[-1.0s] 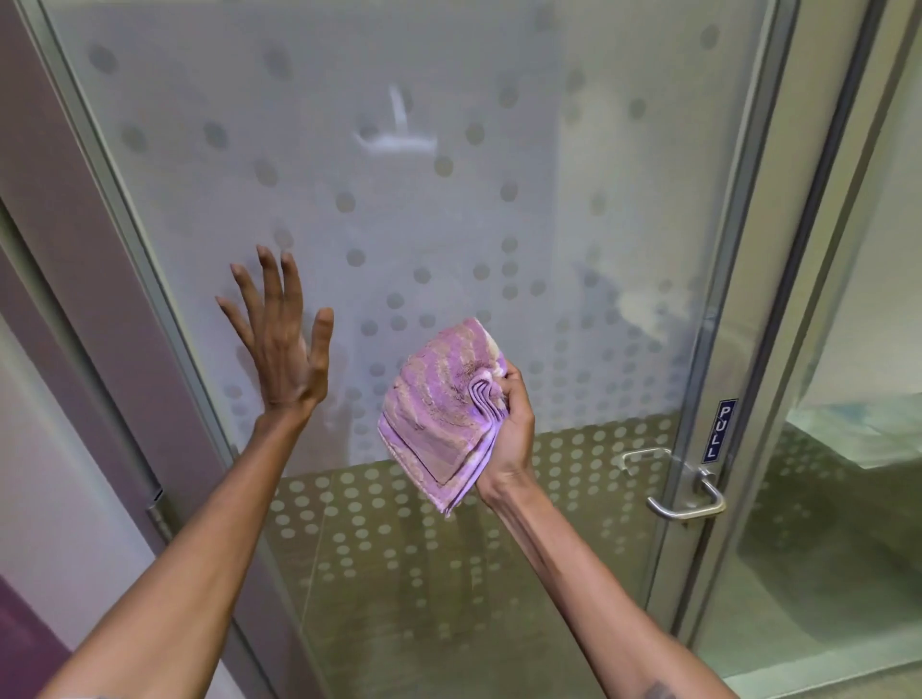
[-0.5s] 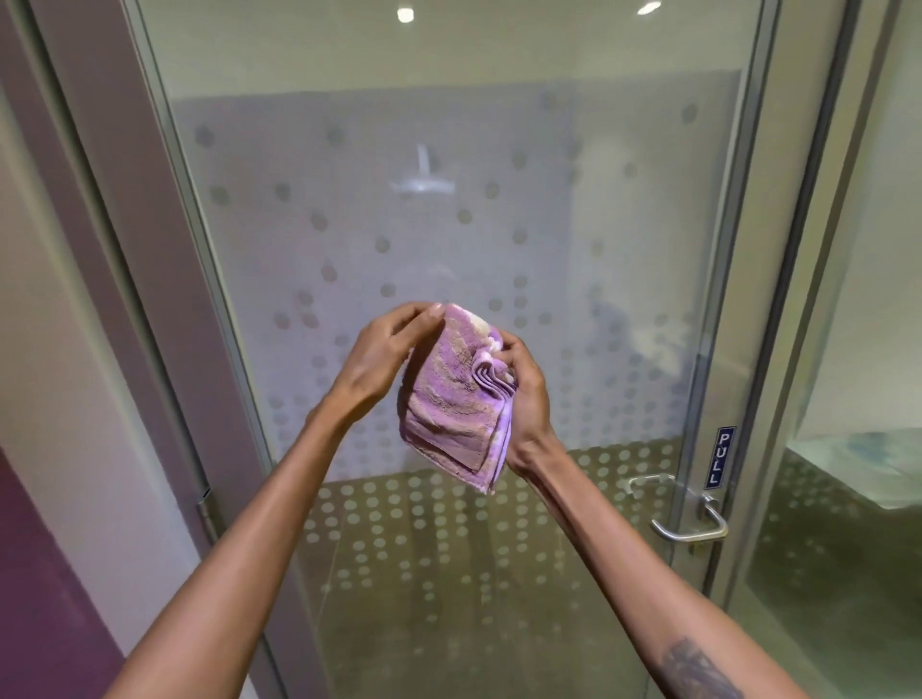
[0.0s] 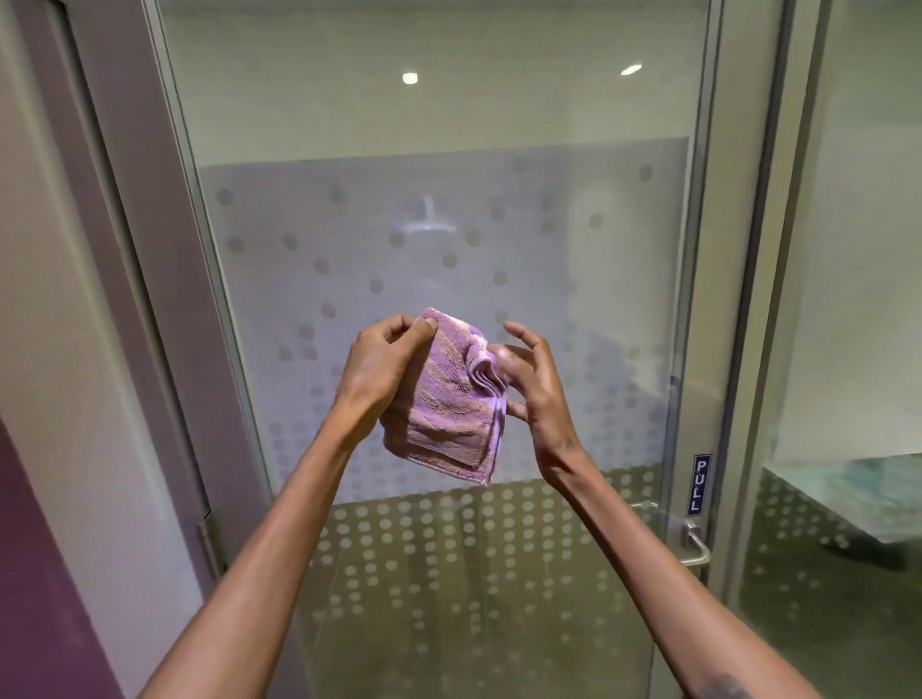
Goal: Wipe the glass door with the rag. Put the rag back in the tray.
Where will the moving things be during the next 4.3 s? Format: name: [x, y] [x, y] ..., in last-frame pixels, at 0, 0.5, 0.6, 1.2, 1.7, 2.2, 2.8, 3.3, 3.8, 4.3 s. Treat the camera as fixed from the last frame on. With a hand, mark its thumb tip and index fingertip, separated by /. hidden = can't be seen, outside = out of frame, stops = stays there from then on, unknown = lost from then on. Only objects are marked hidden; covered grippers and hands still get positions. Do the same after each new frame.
pink folded rag: [448, 398] [499, 430] [519, 431] [665, 448] [819, 427] outside outside outside outside outside
left hand: [432, 318]/[434, 343] [480, 357]/[484, 379] [498, 361]/[500, 382] [654, 360]/[670, 388] [738, 399]/[793, 411] outside outside outside outside outside
right hand: [495, 361]/[498, 332] [556, 384]/[538, 400] [575, 378]/[539, 389] [692, 390]/[690, 388] [915, 379]/[911, 373] outside outside outside outside outside

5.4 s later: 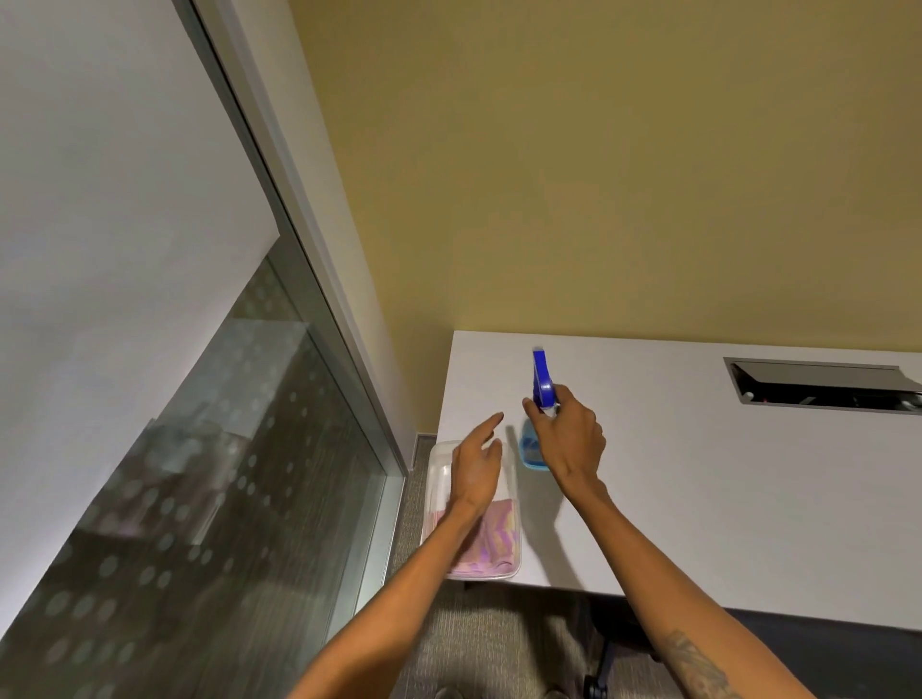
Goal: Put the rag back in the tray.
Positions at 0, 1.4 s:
blue spray bottle: [537, 427] [476, 463]
left hand: [493, 445]/[498, 416] [442, 485]/[442, 458]
right hand: [531, 400]/[546, 396] [464, 456]/[487, 436]

